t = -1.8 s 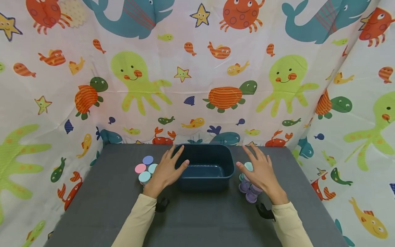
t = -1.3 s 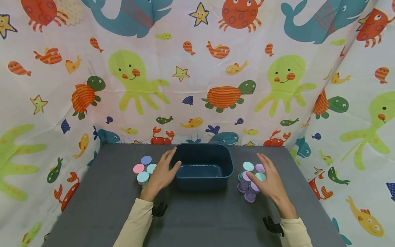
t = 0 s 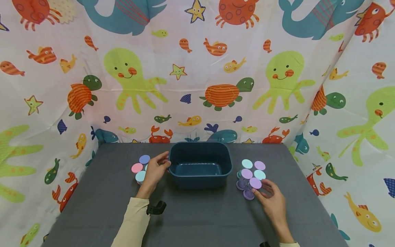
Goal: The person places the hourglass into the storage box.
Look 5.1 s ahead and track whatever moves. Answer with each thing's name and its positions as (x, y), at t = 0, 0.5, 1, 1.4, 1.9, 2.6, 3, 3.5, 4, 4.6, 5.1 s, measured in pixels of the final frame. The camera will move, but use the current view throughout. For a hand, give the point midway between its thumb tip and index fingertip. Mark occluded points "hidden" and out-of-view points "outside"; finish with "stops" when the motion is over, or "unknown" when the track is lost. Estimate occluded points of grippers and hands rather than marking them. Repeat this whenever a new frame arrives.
purple hourglass: (252, 189) (251, 190) (252, 191) (254, 190) (255, 182) (245, 161) (235, 152) (221, 149) (204, 148) (192, 152) (186, 153)
right hand: (257, 184) (255, 184) (254, 184) (256, 181) (258, 173) (248, 153) (238, 145) (224, 141) (206, 141) (193, 146) (186, 146)

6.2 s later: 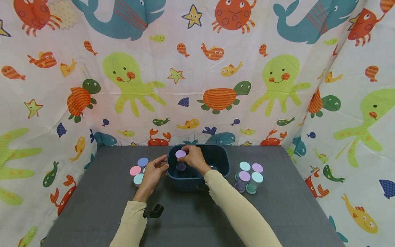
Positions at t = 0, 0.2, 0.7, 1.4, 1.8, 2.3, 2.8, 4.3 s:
right hand: (181, 154) (181, 155) (181, 157) (182, 155) (188, 152) (196, 148) (214, 147) (256, 165)

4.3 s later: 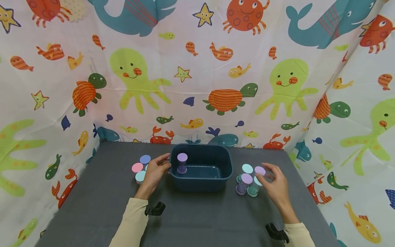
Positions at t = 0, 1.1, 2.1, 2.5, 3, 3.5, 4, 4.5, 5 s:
mint green hourglass: (255, 187) (257, 186) (256, 187) (255, 189) (259, 188) (263, 182) (262, 171) (256, 162) (244, 156)
right hand: (259, 168) (261, 180) (259, 181) (258, 181) (261, 179) (265, 173) (264, 163) (259, 154) (247, 148)

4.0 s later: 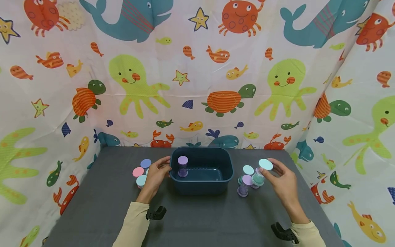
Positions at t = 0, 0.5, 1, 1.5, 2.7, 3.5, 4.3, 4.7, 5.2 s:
mint green hourglass: (262, 172) (256, 163) (243, 157) (228, 152) (199, 156) (195, 160) (195, 163) (195, 165) (194, 166)
right hand: (264, 163) (259, 154) (247, 149) (231, 144) (200, 149) (196, 154) (195, 157) stops

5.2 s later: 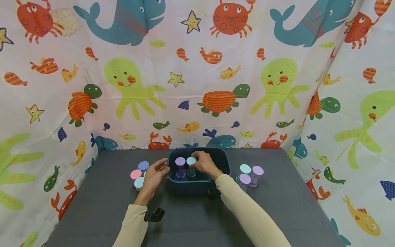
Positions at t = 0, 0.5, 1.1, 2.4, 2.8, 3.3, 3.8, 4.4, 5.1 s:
right hand: (192, 160) (194, 157) (201, 157) (237, 159) (250, 161) (258, 163) (260, 165) (258, 167) (257, 167)

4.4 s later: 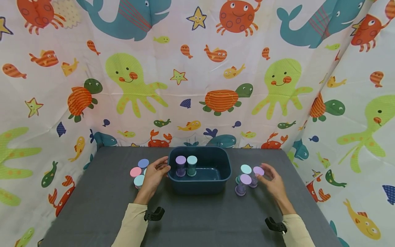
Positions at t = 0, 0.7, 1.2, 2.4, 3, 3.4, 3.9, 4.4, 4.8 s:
purple hourglass: (256, 177) (256, 177) (256, 178) (262, 170) (261, 163) (255, 158) (247, 152) (232, 150) (222, 151)
right hand: (259, 168) (258, 168) (258, 169) (266, 162) (265, 155) (259, 149) (251, 144) (236, 141) (225, 143)

